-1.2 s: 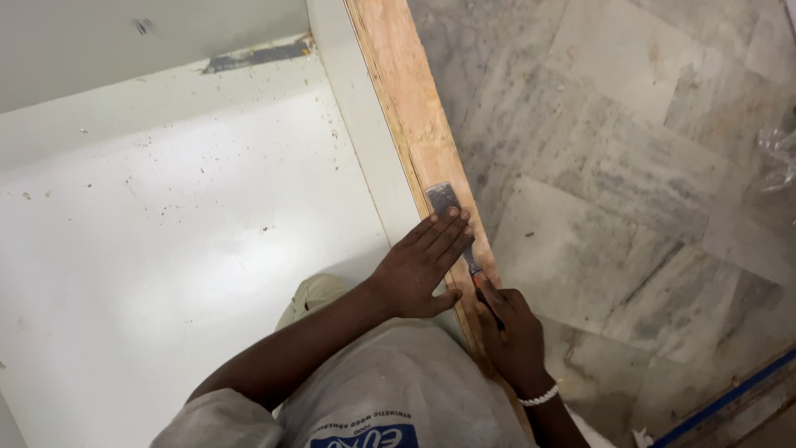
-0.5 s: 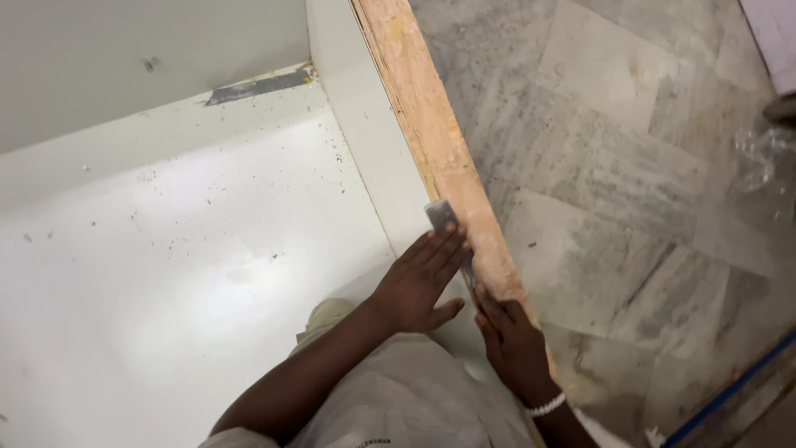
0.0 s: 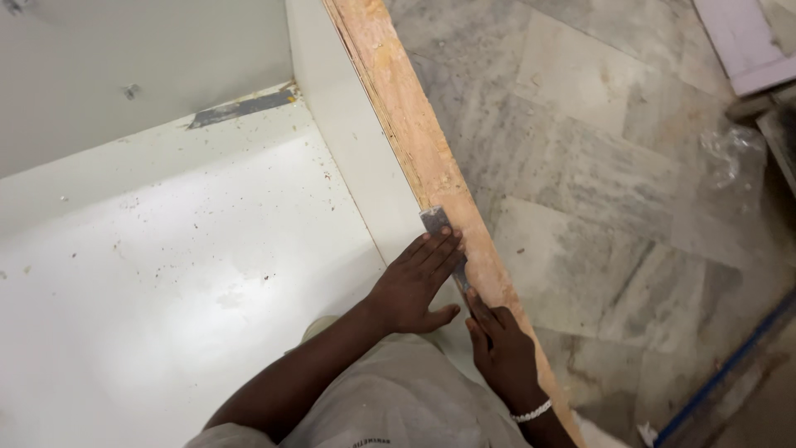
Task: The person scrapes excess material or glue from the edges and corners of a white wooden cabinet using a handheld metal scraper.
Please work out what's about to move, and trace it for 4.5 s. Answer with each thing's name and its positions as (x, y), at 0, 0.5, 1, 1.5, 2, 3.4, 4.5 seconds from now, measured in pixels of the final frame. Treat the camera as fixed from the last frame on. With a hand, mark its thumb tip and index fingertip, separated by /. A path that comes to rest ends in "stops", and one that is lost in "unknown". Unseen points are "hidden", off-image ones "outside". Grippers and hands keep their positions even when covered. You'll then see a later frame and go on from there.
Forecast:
metal chisel scraper with dark handle: (460, 276) (445, 249) (432, 219) (430, 244) (439, 250) (442, 219) (480, 164)
left hand: (453, 312)/(457, 249) (447, 271)/(440, 214) (409, 241)/(429, 182) (391, 267)/(424, 213) (401, 278)/(439, 221) (439, 251)/(445, 185) (468, 178)/(480, 118)
right hand: (467, 326)/(469, 293) (460, 300)/(457, 273) (436, 265)/(434, 235) (433, 297)/(434, 263) (448, 301)/(447, 266) (449, 272)/(449, 236) (475, 201)/(487, 165)

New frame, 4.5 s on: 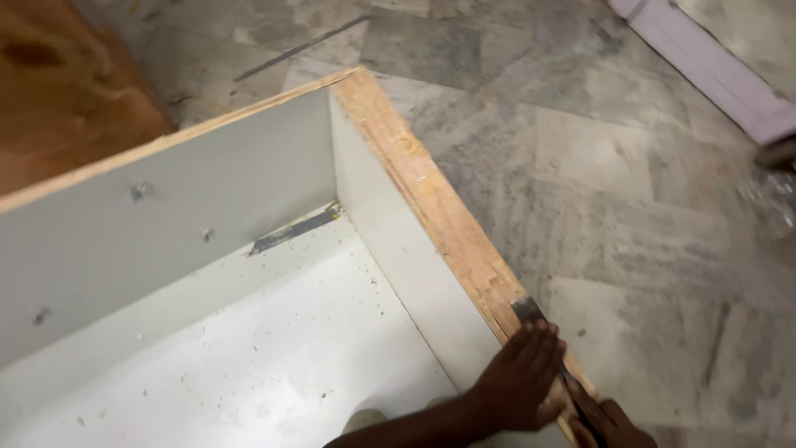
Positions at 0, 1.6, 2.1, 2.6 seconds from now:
metal chisel scraper with dark handle: (562, 371) hidden hidden (539, 361)

